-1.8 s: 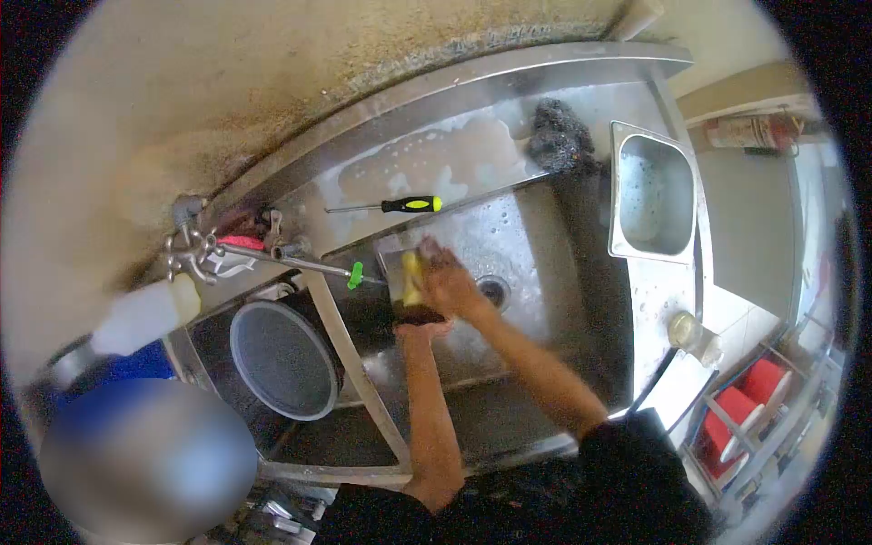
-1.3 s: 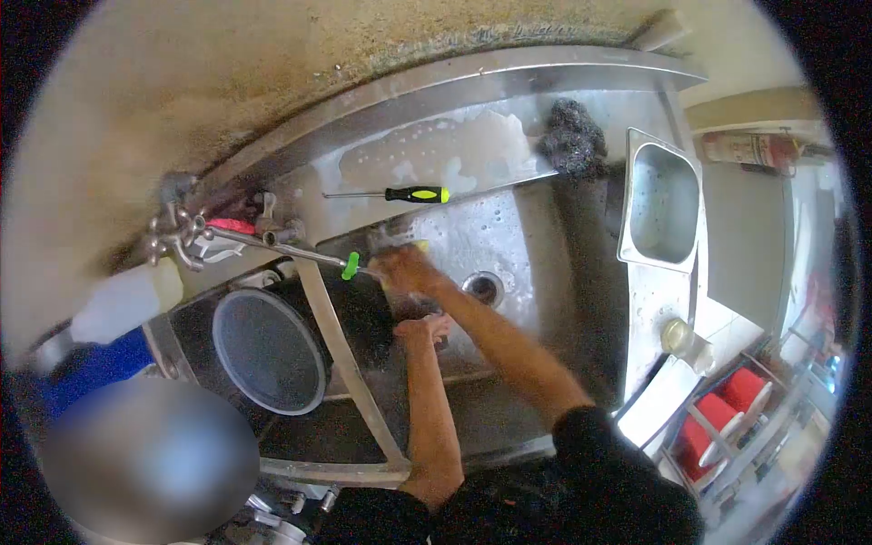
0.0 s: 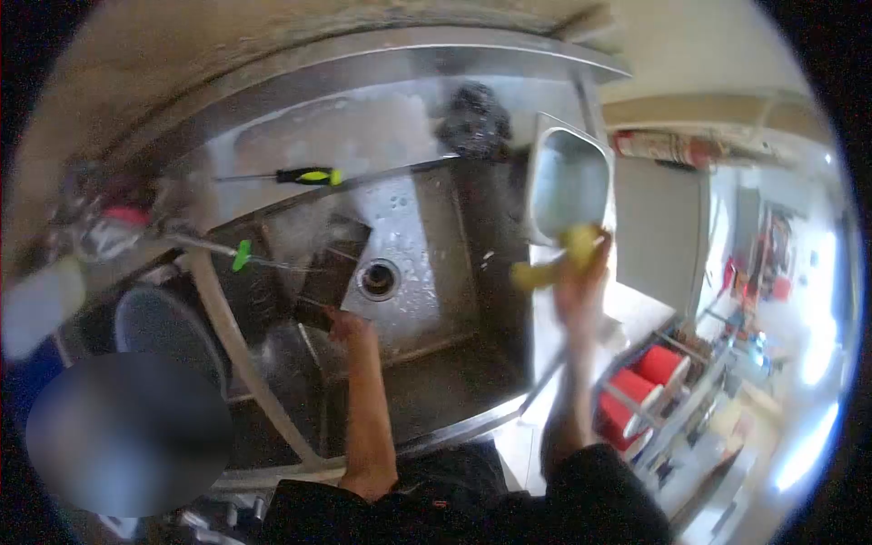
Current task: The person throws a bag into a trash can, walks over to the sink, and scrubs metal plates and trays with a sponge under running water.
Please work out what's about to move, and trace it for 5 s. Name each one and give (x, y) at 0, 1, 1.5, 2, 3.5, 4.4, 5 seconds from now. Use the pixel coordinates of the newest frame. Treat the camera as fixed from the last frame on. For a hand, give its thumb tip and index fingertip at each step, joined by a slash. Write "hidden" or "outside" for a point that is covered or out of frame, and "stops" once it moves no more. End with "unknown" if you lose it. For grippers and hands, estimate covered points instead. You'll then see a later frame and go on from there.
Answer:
rectangular metal tray with dividers: (332, 271) (317, 296) (315, 295) (350, 259) (347, 263) (391, 281) (403, 277)
yellow sponge: (565, 255) (315, 252) (332, 247) (329, 266) (311, 255) (379, 282) (355, 260)
left hand: (335, 293)/(334, 296) (286, 272)/(304, 269) (322, 244)/(335, 239) (322, 260)/(315, 253) (290, 232)/(322, 241) (350, 288)/(361, 284) (344, 242)/(360, 253)
right hand: (552, 253)/(582, 226) (335, 250)/(315, 235) (343, 254)/(328, 240) (342, 248)/(335, 243) (329, 233)/(311, 241) (360, 297)/(364, 283) (339, 253)/(340, 254)

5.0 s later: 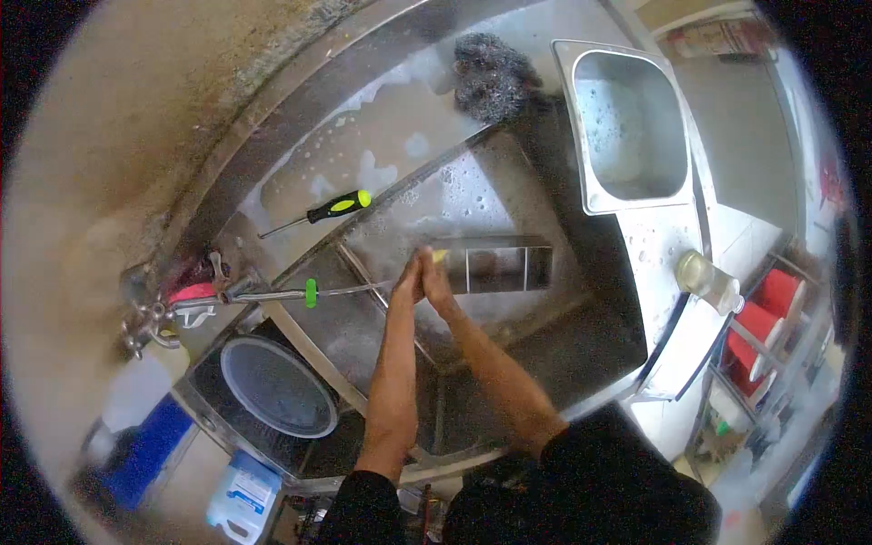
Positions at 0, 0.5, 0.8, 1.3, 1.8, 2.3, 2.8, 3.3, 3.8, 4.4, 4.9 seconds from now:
rectangular metal tray with dividers: (488, 264) (479, 259) (484, 259) (486, 266) (465, 222) (463, 227) (440, 269) (436, 270) (453, 261) (465, 260) (464, 253)
yellow sponge: (437, 256) (429, 287) (432, 266) (443, 276) (435, 251) (466, 223) (395, 264) (450, 274) (439, 265) (419, 272) (423, 277)
left hand: (415, 245)/(437, 250) (402, 237)/(434, 246) (408, 243)/(438, 251) (423, 263)/(441, 268) (421, 262)/(437, 261) (425, 225)/(431, 216) (383, 269)/(412, 261) (384, 281)/(407, 270) (388, 284)/(412, 272) (411, 261)/(426, 258) (431, 282)/(440, 269)
right hand: (418, 254)/(422, 252) (418, 266)/(420, 250) (421, 271)/(428, 254) (434, 285)/(432, 288) (413, 246)/(429, 243) (461, 230)/(470, 215) (391, 276)/(409, 262) (396, 295)/(415, 275) (403, 288)/(423, 265) (414, 276)/(412, 281) (425, 292)/(420, 278)

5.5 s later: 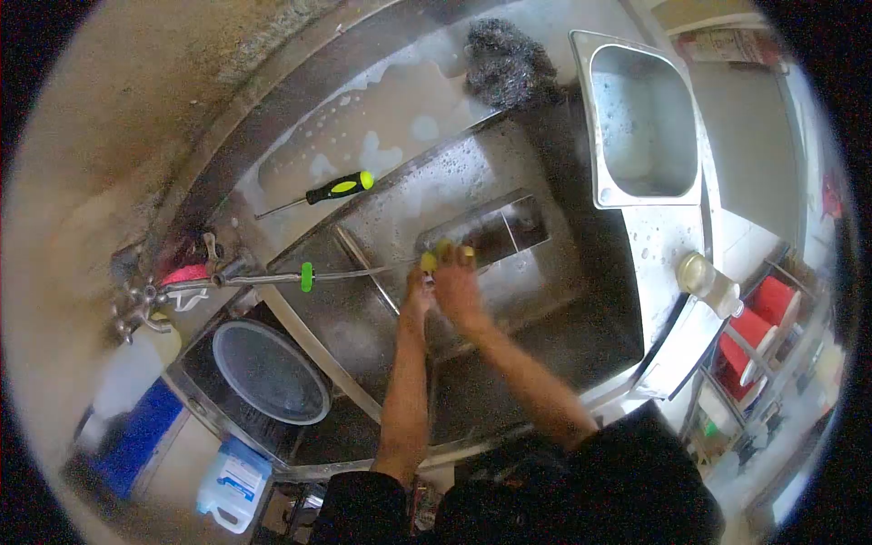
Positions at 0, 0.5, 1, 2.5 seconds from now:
rectangular metal tray with dividers: (484, 233) (480, 232) (470, 198) (486, 239)
yellow sponge: (446, 256) (432, 252) (425, 251) (513, 345)
left hand: (414, 258)/(431, 258) (390, 244)/(431, 244) (383, 241)/(421, 234) (465, 334)/(482, 313)
right hand: (435, 266)/(440, 243) (394, 268)/(403, 239) (399, 263)/(409, 237) (487, 349)/(494, 327)

